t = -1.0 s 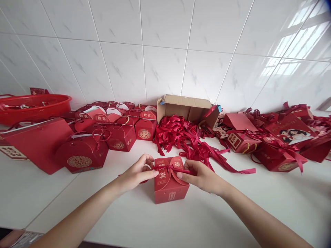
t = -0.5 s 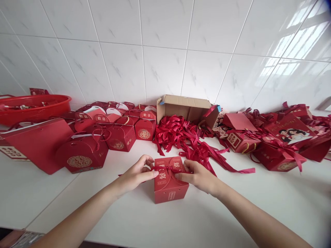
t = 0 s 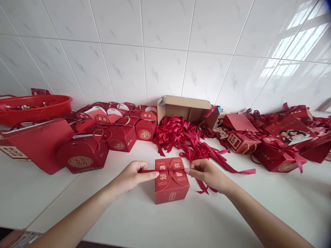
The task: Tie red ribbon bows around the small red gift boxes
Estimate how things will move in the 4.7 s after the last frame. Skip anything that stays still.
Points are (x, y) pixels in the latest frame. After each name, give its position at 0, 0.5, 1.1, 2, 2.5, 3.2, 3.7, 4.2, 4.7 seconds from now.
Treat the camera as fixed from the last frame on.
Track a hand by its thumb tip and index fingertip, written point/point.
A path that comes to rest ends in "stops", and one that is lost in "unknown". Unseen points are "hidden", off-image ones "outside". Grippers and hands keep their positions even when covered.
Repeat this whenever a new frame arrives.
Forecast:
small red square gift box: (171, 180) (171, 181) (172, 182) (170, 184) (169, 183) (169, 183) (168, 182) (164, 184) (167, 185)
red satin ribbon: (171, 171) (178, 168) (177, 161) (166, 165) (170, 159) (167, 161) (166, 161) (172, 167) (171, 175)
left hand: (160, 172)/(139, 174) (161, 164)/(154, 163) (170, 160)/(165, 155) (171, 159)/(165, 170) (171, 162)/(168, 158) (164, 165)/(163, 167) (165, 161)/(164, 159) (166, 165)/(166, 165) (165, 164)/(167, 166)
right hand: (184, 171)/(195, 178) (194, 163)/(196, 175) (176, 166)/(172, 164) (169, 167)/(167, 171) (169, 160)/(174, 175) (168, 166)/(166, 164) (168, 162)/(169, 173) (173, 160)/(173, 176) (176, 168)/(171, 157)

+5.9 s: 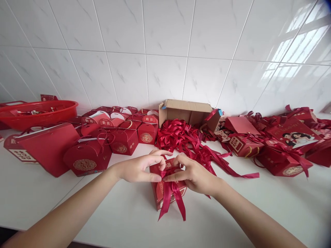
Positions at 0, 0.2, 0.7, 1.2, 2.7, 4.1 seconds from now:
red satin ribbon: (170, 186) (171, 185) (172, 186) (171, 182) (174, 176) (174, 177)
left hand: (162, 178)/(161, 176) (166, 171)/(164, 174) (169, 167)/(164, 171) (170, 167)/(161, 167) (174, 171)/(161, 173) (173, 174)/(165, 177)
right hand: (175, 178)/(163, 182) (175, 178)/(164, 181) (177, 176)/(164, 182) (176, 179)/(164, 183) (182, 166)/(179, 166) (179, 169)/(174, 163)

